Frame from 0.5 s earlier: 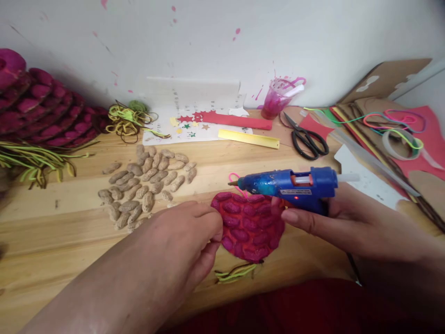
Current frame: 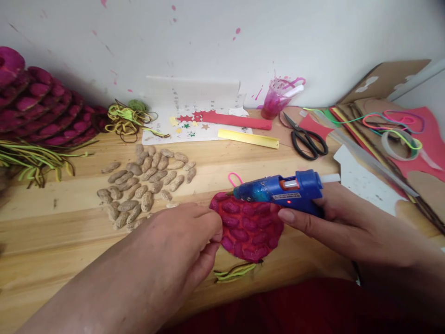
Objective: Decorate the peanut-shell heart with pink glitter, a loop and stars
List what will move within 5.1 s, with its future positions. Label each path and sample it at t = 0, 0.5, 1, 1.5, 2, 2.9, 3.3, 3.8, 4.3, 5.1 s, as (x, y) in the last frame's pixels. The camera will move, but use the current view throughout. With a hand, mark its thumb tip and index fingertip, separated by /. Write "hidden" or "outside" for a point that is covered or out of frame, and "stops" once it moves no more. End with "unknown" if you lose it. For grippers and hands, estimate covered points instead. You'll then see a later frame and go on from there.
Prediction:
blue hot glue gun: (285, 191) (278, 193) (278, 193) (278, 193) (288, 176) (279, 169) stops
small pinkish-red star: (223, 242) (223, 243) (224, 244) (222, 237) (221, 230) (220, 197) (221, 196) (227, 195) stops
right hand: (277, 217)/(292, 230) (271, 222)/(265, 225) (273, 222)/(285, 232) (267, 217)/(274, 225) (278, 198)/(306, 222) (266, 182)/(263, 209) (267, 181)/(264, 207) (266, 178)/(265, 203) (265, 178)/(262, 204) (264, 175)/(266, 204)

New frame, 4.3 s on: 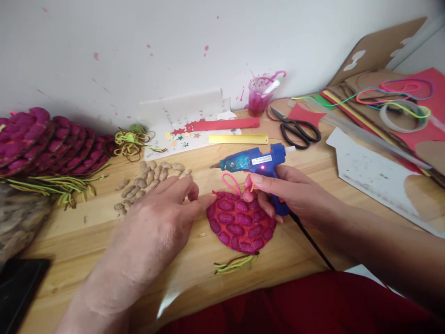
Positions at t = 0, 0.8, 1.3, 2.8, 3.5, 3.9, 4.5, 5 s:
blue hot glue gun: (259, 162) (258, 162) (258, 162) (271, 154) stops
left hand: (196, 207)/(216, 202) (191, 204)/(216, 198) (194, 204)/(220, 202) (157, 141)/(167, 142) (162, 142)/(167, 143) (166, 140)/(170, 142) (163, 142)/(164, 148) (163, 142)/(164, 143)
right hand: (246, 175)/(251, 198) (245, 173)/(254, 198) (245, 175)/(251, 198) (255, 168)/(261, 191) (254, 167)/(258, 189) (254, 168)/(260, 189) (255, 170)/(262, 192) (254, 169)/(264, 193)

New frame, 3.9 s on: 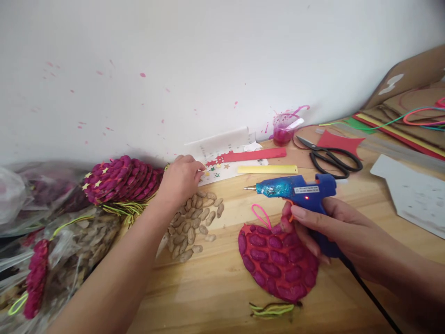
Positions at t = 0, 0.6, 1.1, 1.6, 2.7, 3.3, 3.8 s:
small yellow star: hidden hidden hidden hidden (202, 168) (246, 213) (280, 230)
left hand: (201, 171)/(203, 172) (198, 173)/(199, 177) (198, 173)/(199, 173) (198, 171)/(197, 175) (197, 170)/(199, 171) (249, 218)/(241, 215) (283, 238)/(276, 230)
right hand: (285, 206)/(293, 226) (286, 208)/(296, 230) (286, 207)/(299, 232) (289, 210)/(302, 235) (288, 208)/(307, 238) (283, 214)/(290, 219) (280, 237)/(287, 219)

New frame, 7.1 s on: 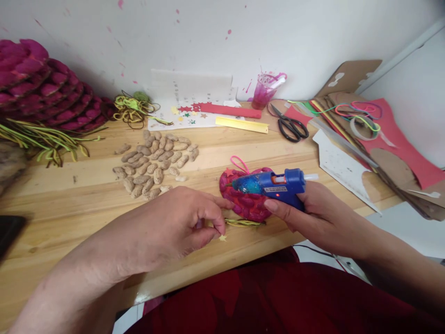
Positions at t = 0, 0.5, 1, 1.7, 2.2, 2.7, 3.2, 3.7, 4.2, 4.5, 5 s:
blue hot glue gun: (273, 186) (272, 186) (283, 177) (294, 165) stops
right hand: (263, 203)/(284, 219) (263, 203)/(284, 217) (272, 192)/(292, 221) (286, 170)/(276, 187) (283, 173)/(274, 190) stops

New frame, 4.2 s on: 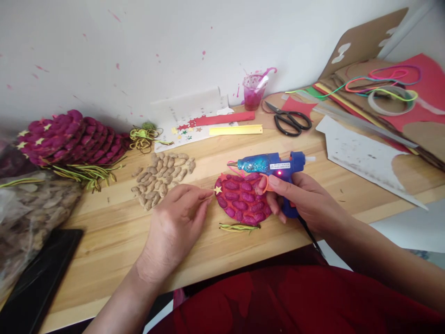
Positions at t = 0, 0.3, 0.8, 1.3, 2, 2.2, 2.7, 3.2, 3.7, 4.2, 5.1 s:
blue hot glue gun: (276, 167) (276, 168) (275, 167) (276, 167) (293, 166) (299, 169) (295, 171) stops
left hand: (208, 200)/(214, 196) (204, 200)/(218, 193) (202, 202)/(220, 193) (203, 203)/(219, 194) (182, 182)/(190, 173) (158, 153)/(160, 156) (168, 136)/(175, 136) (163, 136)/(173, 138) (162, 138)/(174, 136) (163, 139)/(171, 136) (169, 140)/(166, 141)
right hand: (265, 176)/(264, 193) (265, 176)/(264, 193) (264, 176)/(264, 193) (265, 177)/(262, 192) (279, 175)/(275, 196) (283, 176)/(280, 198) (282, 182)/(278, 207) (282, 182)/(281, 212) (279, 178)/(283, 211) stops

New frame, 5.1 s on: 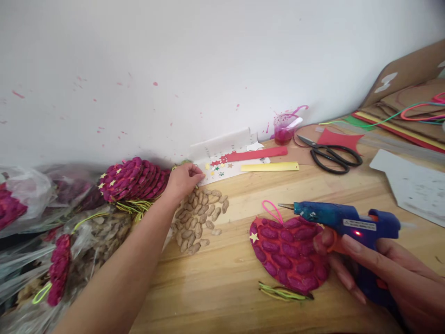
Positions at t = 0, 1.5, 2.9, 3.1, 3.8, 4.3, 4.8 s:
blue hot glue gun: (353, 223) (292, 193) (287, 182) (282, 176) (281, 175) (283, 174) (279, 176)
small yellow star: (205, 175) (264, 237) (264, 220) (264, 206) (259, 210) (261, 212) (262, 214)
left hand: (203, 175)/(200, 176) (265, 240)/(253, 232) (266, 226)/(256, 207) (265, 219)/(260, 201) (262, 216)/(257, 216) (262, 216)/(257, 217) (266, 219)/(260, 216)
right hand: (333, 234)/(346, 278) (267, 238)/(268, 213) (269, 219)/(270, 200) (267, 212)/(268, 193) (263, 208)/(263, 192) (265, 207)/(265, 191) (265, 211)/(263, 192)

